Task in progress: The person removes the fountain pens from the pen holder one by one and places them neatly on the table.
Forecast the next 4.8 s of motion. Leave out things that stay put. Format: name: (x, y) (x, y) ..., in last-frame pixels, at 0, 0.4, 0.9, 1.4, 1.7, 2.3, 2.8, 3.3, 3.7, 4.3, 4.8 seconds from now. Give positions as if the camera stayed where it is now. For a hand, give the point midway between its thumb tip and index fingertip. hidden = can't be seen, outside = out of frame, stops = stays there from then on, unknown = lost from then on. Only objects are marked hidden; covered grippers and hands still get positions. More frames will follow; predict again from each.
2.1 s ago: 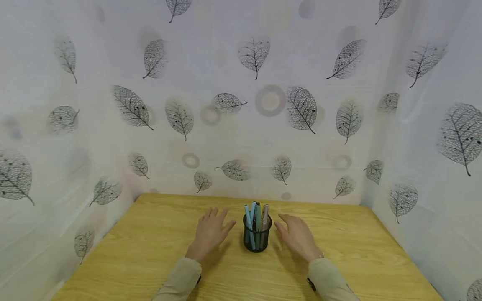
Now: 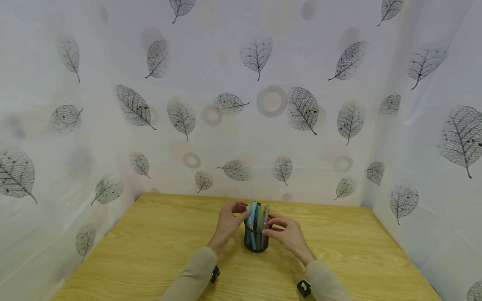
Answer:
light blue fountain pen: (251, 226) (250, 225) (250, 220) (248, 216) (248, 216) (248, 216) (248, 215) (247, 211) (246, 207) (239, 201) (234, 209)
left hand: (248, 209) (247, 208) (246, 202) (243, 200) (244, 200) (246, 202) (248, 199) (246, 196) (243, 191) (236, 186) (233, 193)

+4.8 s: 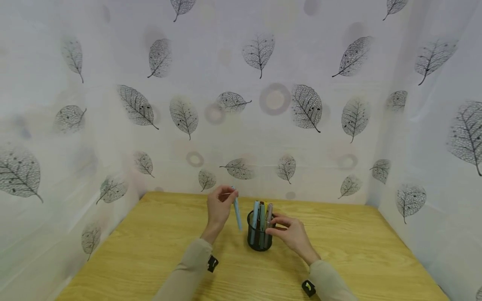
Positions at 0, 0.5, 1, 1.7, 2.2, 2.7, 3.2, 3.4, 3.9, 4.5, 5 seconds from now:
light blue fountain pen: (236, 208) (234, 217) (234, 221) (231, 224) (231, 228) (230, 233) stops
left hand: (236, 192) (235, 197) (235, 202) (233, 208) (233, 212) (233, 218) (234, 221) stops

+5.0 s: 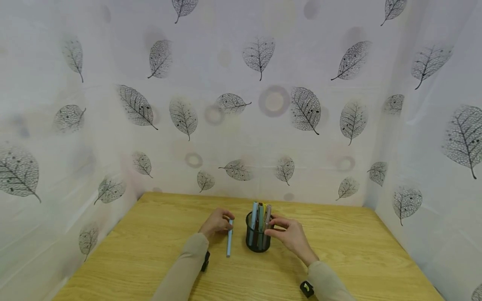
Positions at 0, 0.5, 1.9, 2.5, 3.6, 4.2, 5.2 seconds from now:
left hand: (233, 225) (233, 226) (233, 226) (233, 225) (238, 209) (251, 204) (256, 204)

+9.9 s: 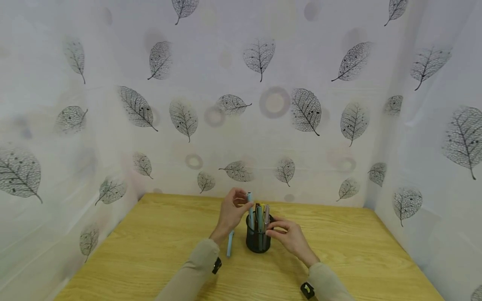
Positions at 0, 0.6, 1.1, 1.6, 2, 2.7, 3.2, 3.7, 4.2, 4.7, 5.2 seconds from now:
light blue fountain pen: (252, 216) (252, 216) (251, 216) (251, 216) (251, 214) (251, 211) (248, 207) (245, 205) (241, 207) (240, 210) (232, 216)
left hand: (250, 199) (250, 202) (249, 203) (250, 202) (251, 202) (250, 200) (246, 194) (242, 193) (240, 195) (239, 198) (233, 205)

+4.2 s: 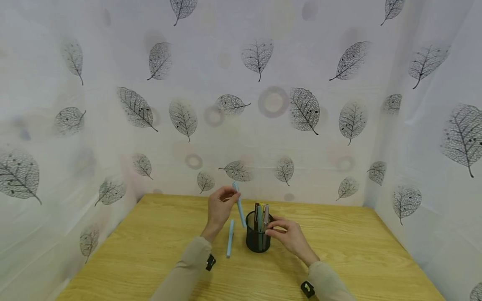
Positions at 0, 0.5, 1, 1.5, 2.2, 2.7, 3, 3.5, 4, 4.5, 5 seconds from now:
light blue fountain pen: (240, 205) (238, 209) (231, 214) (227, 219) (224, 220) (223, 224) (221, 227) (220, 232) (218, 234) stops
left hand: (239, 193) (237, 197) (232, 203) (229, 205) (228, 209) (227, 212) (226, 215) (225, 219) (223, 221) stops

